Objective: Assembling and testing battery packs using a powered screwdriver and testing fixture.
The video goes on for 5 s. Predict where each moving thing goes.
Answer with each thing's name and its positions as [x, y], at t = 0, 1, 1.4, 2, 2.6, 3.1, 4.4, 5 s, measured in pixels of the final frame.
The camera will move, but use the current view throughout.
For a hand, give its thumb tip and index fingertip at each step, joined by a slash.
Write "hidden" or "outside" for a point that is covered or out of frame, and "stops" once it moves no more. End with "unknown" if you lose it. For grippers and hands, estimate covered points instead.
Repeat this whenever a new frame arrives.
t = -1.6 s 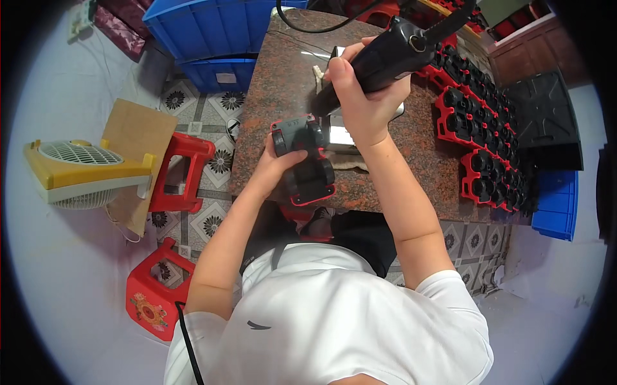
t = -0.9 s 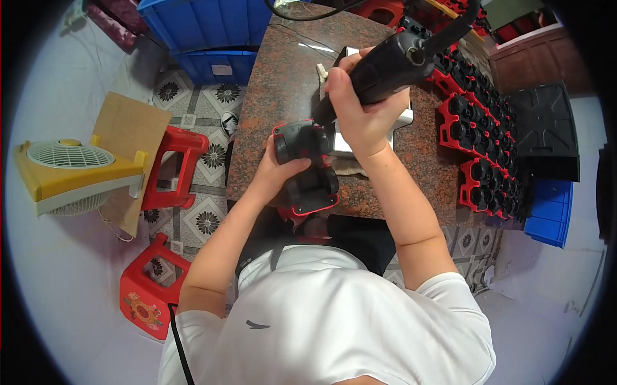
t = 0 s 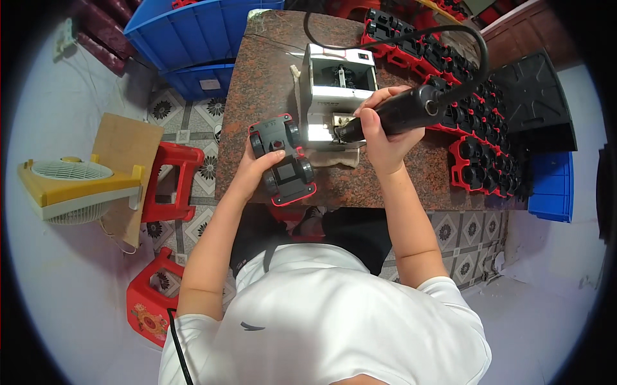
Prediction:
black electric screwdriver: [395, 114] [271, 61] [409, 50] [407, 99] [390, 125] [398, 117] [293, 66] [279, 64]
right hand: [360, 107]/[388, 86] [227, 77]/[253, 41] [372, 21]/[406, 6] [378, 86]/[406, 68] [348, 124]/[383, 96] [368, 109]/[404, 86] [253, 69]/[279, 43] [241, 73]/[263, 42]

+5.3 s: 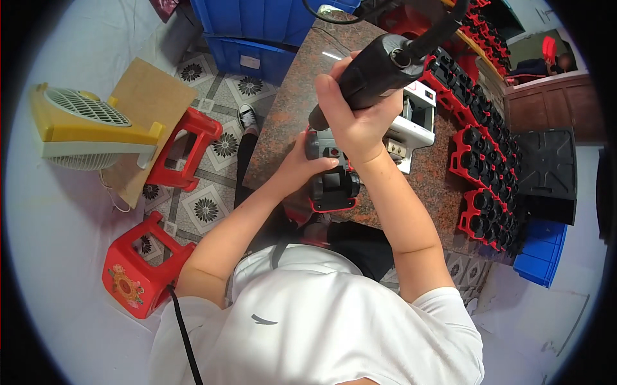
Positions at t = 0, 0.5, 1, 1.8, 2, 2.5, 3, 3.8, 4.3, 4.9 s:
black electric screwdriver: [368, 79] [354, 67] [447, 212] [465, 277] [471, 290] [481, 281] [475, 260] [479, 241] [474, 227] [482, 226]
red and black toy car body: [332, 169] [330, 169] [286, 138] hidden hidden hidden hidden hidden hidden hidden
red and black toy car body: [466, 154] [466, 154] [466, 154] [466, 154] [466, 154] [443, 191] [435, 195] stops
left hand: [334, 161]/[322, 133] [333, 160]/[319, 129] [283, 126]/[290, 116] [406, 206]/[408, 196] [461, 180]/[477, 163] [426, 201]/[432, 194] [378, 225]/[393, 208] [303, 188]/[303, 166] [327, 195]/[327, 172] [329, 194]/[329, 172]
right hand: [318, 81]/[351, 56] [320, 67]/[347, 51] [424, 206]/[447, 181] [449, 281]/[484, 266] [454, 293]/[485, 278] [464, 286]/[491, 271] [462, 273]/[483, 252] [467, 273]/[482, 230] [458, 259]/[468, 213] [463, 247]/[475, 217]

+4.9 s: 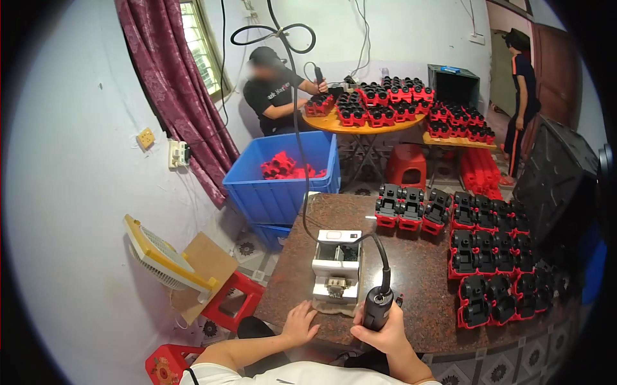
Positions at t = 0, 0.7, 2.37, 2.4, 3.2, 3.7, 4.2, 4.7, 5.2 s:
black electric screwdriver: [376, 310] [407, 331] [351, 271] [348, 270] [337, 265] [316, 275] [314, 276] [305, 272] [339, 273]
red and black toy car body: [396, 302] [396, 302] [295, 289] stops
left hand: [319, 326]/[316, 311] [363, 308]/[367, 303] [298, 284]/[298, 278] stops
right hand: [350, 328]/[363, 305] [378, 331]/[407, 309] [332, 268]/[346, 253] [332, 264]/[345, 252] [321, 262]/[333, 251] [298, 274]/[310, 262] [295, 277]/[305, 263] [288, 278]/[293, 263] [321, 271]/[334, 258]

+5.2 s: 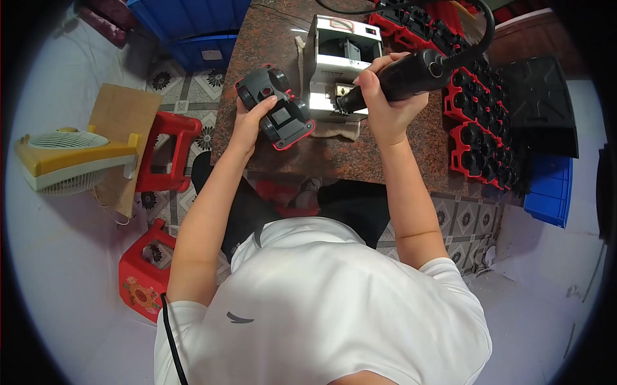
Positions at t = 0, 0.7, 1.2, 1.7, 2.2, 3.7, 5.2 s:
black electric screwdriver: [395, 80] [342, 101] [300, 97] [380, 85] [400, 85] [318, 26] [395, 65]
red and black toy car body: [275, 108] [272, 106] [265, 99] [272, 108] [276, 107] [285, 133] [284, 131]
left hand: [273, 99]/[261, 90] [274, 100]/[262, 90] [271, 99]/[258, 85] [273, 100]/[263, 88] [274, 99]/[263, 89] [284, 124]/[273, 101] [280, 124]/[271, 105]
right hand: [359, 72]/[385, 55] [285, 123]/[315, 75] [252, 126]/[261, 86] [336, 81]/[360, 45] [369, 71]/[396, 59] [276, 27]/[297, 21] [360, 56]/[385, 43]

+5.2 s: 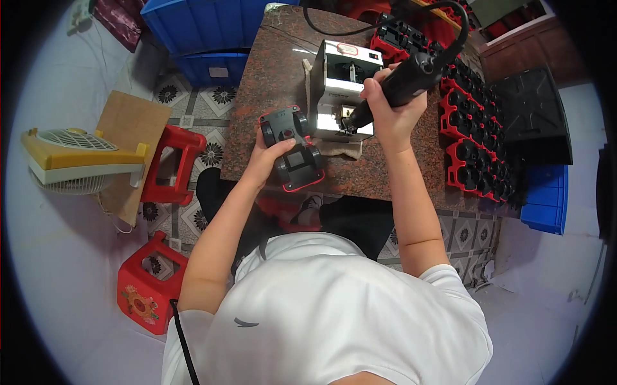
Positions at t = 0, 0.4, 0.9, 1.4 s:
black electric screwdriver: [397, 89] [394, 104] [316, 60] [278, 59]
right hand: [366, 81]/[389, 68] [366, 96]/[387, 81] [276, 63]/[301, 39] [243, 71]/[263, 54]

